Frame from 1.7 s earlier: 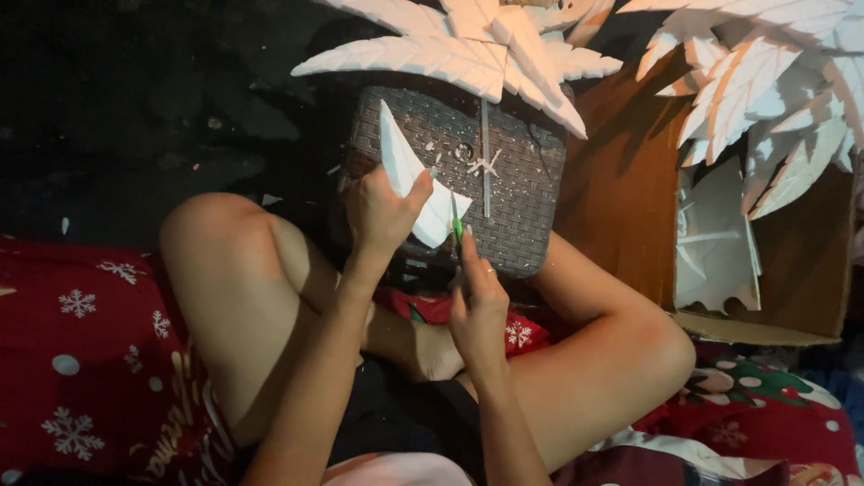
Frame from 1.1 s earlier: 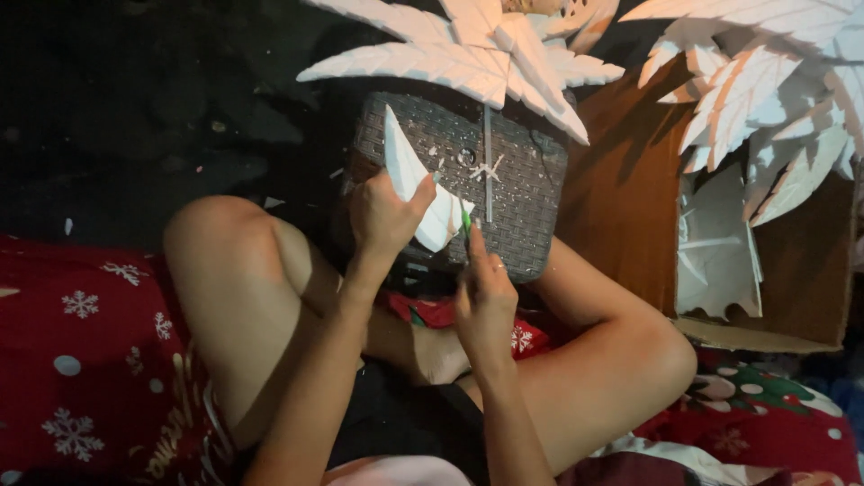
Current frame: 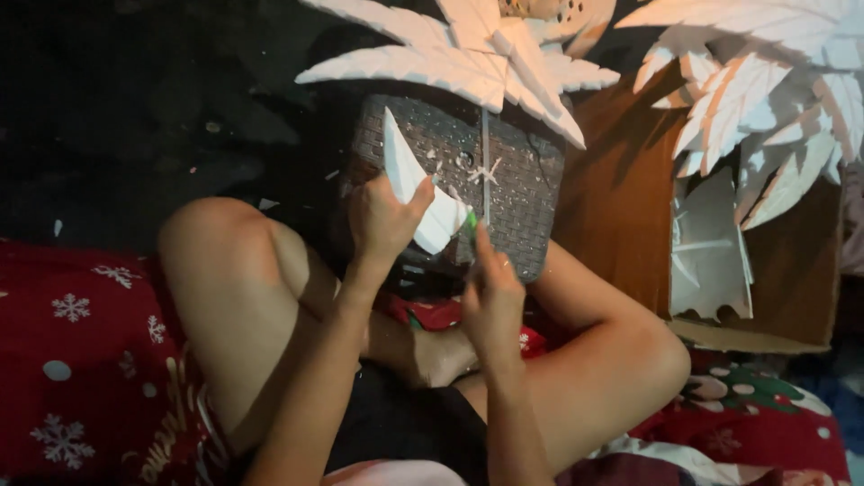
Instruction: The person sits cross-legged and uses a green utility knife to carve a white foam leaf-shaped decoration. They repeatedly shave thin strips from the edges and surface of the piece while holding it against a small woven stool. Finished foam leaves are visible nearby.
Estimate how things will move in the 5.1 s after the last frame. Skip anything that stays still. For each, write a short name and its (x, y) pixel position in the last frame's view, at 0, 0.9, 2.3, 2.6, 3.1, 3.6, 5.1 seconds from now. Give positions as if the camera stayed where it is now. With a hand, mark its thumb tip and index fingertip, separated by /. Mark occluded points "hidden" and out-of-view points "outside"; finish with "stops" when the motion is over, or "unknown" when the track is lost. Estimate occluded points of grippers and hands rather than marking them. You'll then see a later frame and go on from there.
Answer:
curved white foam leaf piece: (419, 186) (427, 193) (448, 165) (448, 163) (442, 162) (448, 162) (455, 169)
green utility knife: (474, 227) (503, 216) (474, 223) (432, 213) (426, 210) (427, 208) (447, 221)
left hand: (432, 183)/(405, 201) (440, 184)/(414, 191) (406, 192)/(408, 169) (413, 186)/(406, 172) stops
right hand: (477, 276)/(480, 225) (470, 231)/(502, 210) (466, 268)/(480, 215) (441, 263)/(438, 209) (431, 260)/(432, 209) (427, 261)/(433, 208) (450, 257)/(453, 213)

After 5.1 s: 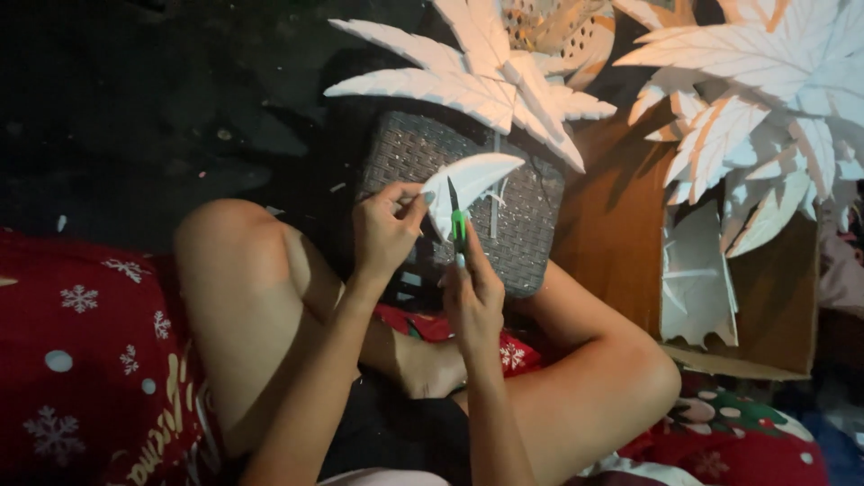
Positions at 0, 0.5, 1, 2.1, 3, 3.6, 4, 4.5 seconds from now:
green utility knife: (458, 231) (447, 223) (449, 225) (443, 243) (456, 237) (455, 230) (457, 228) (452, 247)
right hand: (459, 266)/(464, 224) (449, 267)/(453, 219) (455, 267)/(455, 220) (449, 281)/(453, 242) (458, 243)/(452, 271) (460, 252)/(459, 218) (458, 254)/(452, 222) (459, 278)/(451, 245)

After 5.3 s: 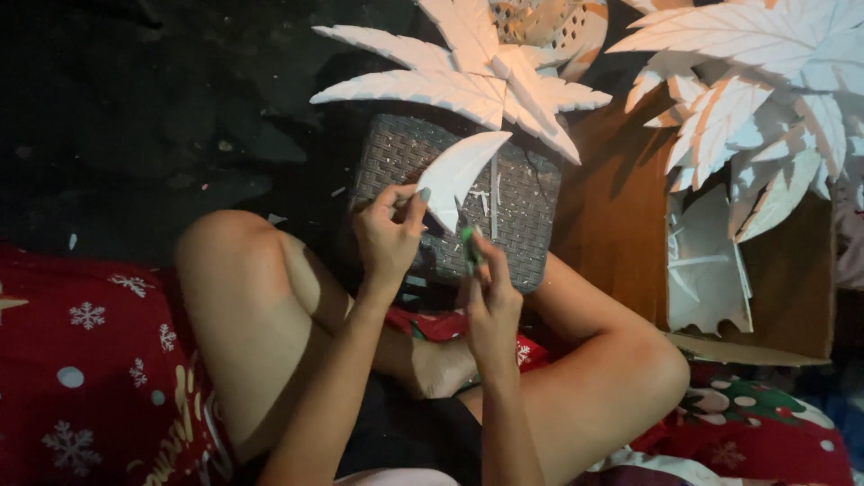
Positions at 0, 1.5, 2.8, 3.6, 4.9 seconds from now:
curved white foam leaf piece: (458, 171) (459, 176) (463, 177) (464, 189) (470, 172)
green utility knife: (470, 247) (444, 222) (457, 251) (457, 178) (503, 207)
left hand: (422, 192)/(419, 192) (421, 199)/(423, 194) (420, 202)/(421, 198) (435, 209)/(431, 202) (420, 195)/(420, 205)
right hand: (473, 277)/(471, 238) (453, 238)/(450, 204) (460, 249)/(453, 238) (456, 197)/(455, 187) (463, 210)/(475, 208)

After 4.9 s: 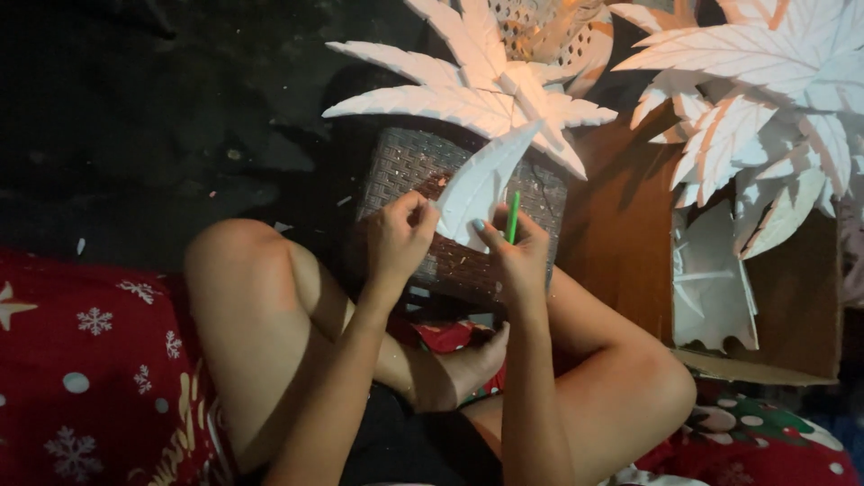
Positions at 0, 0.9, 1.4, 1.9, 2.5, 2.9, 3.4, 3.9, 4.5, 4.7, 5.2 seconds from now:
curved white foam leaf piece: (479, 188) (482, 198) (495, 200) (489, 198) (464, 186) (468, 194) stops
green utility knife: (512, 223) (519, 225) (526, 227) (520, 232) (501, 221) (457, 236) (462, 236) (461, 230) (458, 238) (457, 230) (455, 231)
left hand: (430, 209)/(430, 219) (436, 215)/(440, 211) (440, 212)/(445, 206) (428, 204)/(437, 205) (434, 214)/(434, 210) (438, 216)/(436, 207) stops
right hand: (472, 225)/(484, 224) (481, 228)/(491, 219) (489, 226)/(497, 221) (481, 231)/(491, 221) (489, 227)/(501, 211) (461, 259)/(466, 220) (461, 254)/(461, 219) (459, 248)/(462, 213) (458, 260)/(460, 224) (456, 249)/(458, 215) (454, 256)/(458, 221)

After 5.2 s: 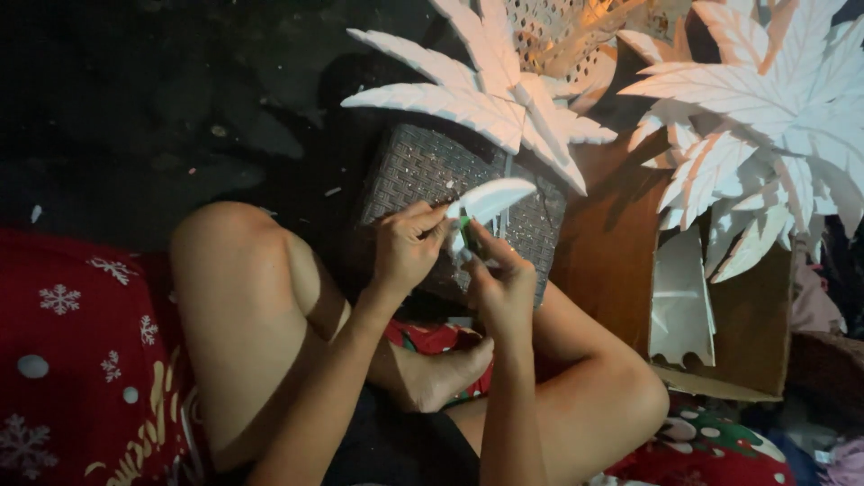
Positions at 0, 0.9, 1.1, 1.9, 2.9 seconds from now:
curved white foam leaf piece: (485, 203) (484, 181) (488, 186) (505, 196) (523, 198)
green utility knife: (468, 234) (517, 235) (513, 240) (547, 251) (541, 265)
left hand: (453, 217)/(457, 211) (449, 211)/(440, 198) (448, 210)/(441, 205) (464, 223)/(465, 223) (471, 211)/(481, 201)
right hand: (465, 258)/(472, 225) (497, 241)/(510, 231) (480, 233)/(491, 228) (505, 249)/(516, 239) (520, 252)/(527, 238)

